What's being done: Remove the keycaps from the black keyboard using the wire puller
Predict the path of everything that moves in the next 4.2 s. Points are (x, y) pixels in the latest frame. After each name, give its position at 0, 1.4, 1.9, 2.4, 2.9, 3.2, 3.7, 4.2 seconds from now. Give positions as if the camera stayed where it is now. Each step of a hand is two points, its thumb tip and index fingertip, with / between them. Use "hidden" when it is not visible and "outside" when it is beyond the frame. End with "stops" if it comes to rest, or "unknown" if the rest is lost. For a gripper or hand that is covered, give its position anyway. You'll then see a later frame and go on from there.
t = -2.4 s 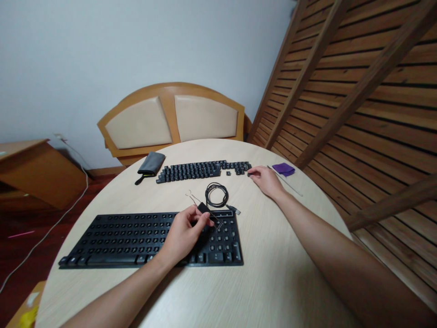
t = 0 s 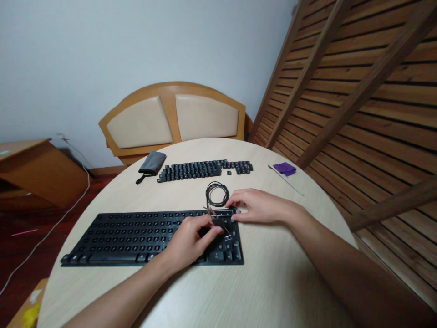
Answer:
wire keycap puller with black handle: (218, 224) (223, 228) (220, 225) (220, 226) (220, 224) (218, 220) (216, 219) (213, 214)
left hand: (220, 227)/(223, 232) (225, 234)/(222, 244) (223, 230)/(220, 242) (223, 231)/(217, 242) (223, 231)/(217, 237) (225, 225)/(218, 230) (225, 225)/(218, 230) (224, 220)/(219, 225)
right hand: (234, 218)/(226, 211) (233, 272)/(231, 244) (236, 266)/(239, 250) (235, 265)/(238, 248) (232, 257)/(232, 236) (231, 258)/(229, 243) stops

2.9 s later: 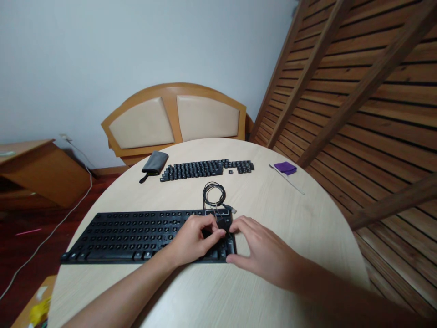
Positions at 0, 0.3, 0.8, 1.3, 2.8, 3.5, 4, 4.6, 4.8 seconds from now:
wire keycap puller with black handle: (220, 224) (218, 221) (216, 219) (213, 215) (211, 217) (211, 218) (214, 221) (216, 236) (217, 241)
long black keycap: (230, 250) (230, 250) (230, 250) (230, 244) (255, 174) stops
left hand: (223, 231)/(216, 238) (224, 225)/(218, 230) (224, 225)/(218, 230) (223, 221)/(219, 225) (219, 222)/(217, 221) (219, 223)/(218, 222) (220, 225)/(221, 230) (221, 245)/(222, 248) (221, 249)/(223, 254)
right hand: (232, 257)/(231, 236) (231, 259)/(228, 243) (231, 258)/(228, 243) (232, 257)/(230, 245) (254, 177)/(254, 171) (254, 178)/(252, 170) (251, 179)/(251, 177) (237, 269)/(231, 247) (233, 270)/(229, 251)

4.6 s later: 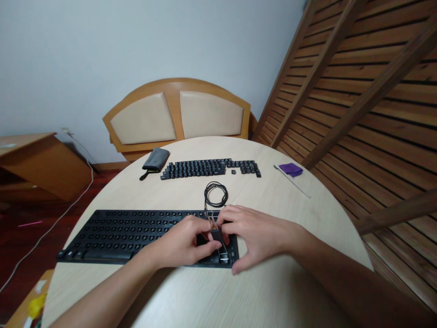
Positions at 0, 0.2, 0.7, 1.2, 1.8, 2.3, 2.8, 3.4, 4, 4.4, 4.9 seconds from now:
wire keycap puller with black handle: (216, 236) (217, 240) (218, 242) (219, 244) (212, 218) (207, 206) stops
small black keycap: (224, 258) (224, 258) (224, 258) (222, 249) (220, 241) (217, 220) (217, 223) (250, 176) (252, 175) stops
left hand: (221, 245)/(222, 248) (221, 249)/(222, 254) (222, 251)/(222, 256) (221, 252)/(216, 260) (218, 227)/(213, 235) (212, 212)/(208, 220) stops
right hand: (236, 269)/(231, 247) (233, 270)/(229, 251) (231, 269)/(228, 251) (229, 269)/(223, 250) (223, 248)/(223, 239) (218, 227)/(217, 211) (217, 229)/(213, 222) (250, 179)/(248, 175) (253, 176)/(251, 173) stops

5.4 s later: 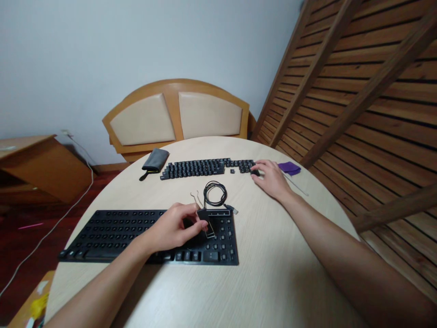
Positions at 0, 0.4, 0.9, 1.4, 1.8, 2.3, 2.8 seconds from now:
wire keycap puller with black handle: (203, 216) (202, 230) (197, 232) (201, 235) (193, 239) (192, 244) (190, 228)
left hand: (206, 223)/(204, 229) (204, 239)/(198, 242) (202, 245)/(200, 246) (203, 246)/(209, 239) (201, 254)/(200, 249) (199, 261)/(201, 252) (200, 246)/(198, 236)
right hand: (253, 175)/(251, 171) (218, 252)/(227, 245) (217, 272)/(217, 253) (214, 272)/(217, 251) (212, 272)/(216, 252) (212, 269)/(215, 252) (211, 263)/(216, 253)

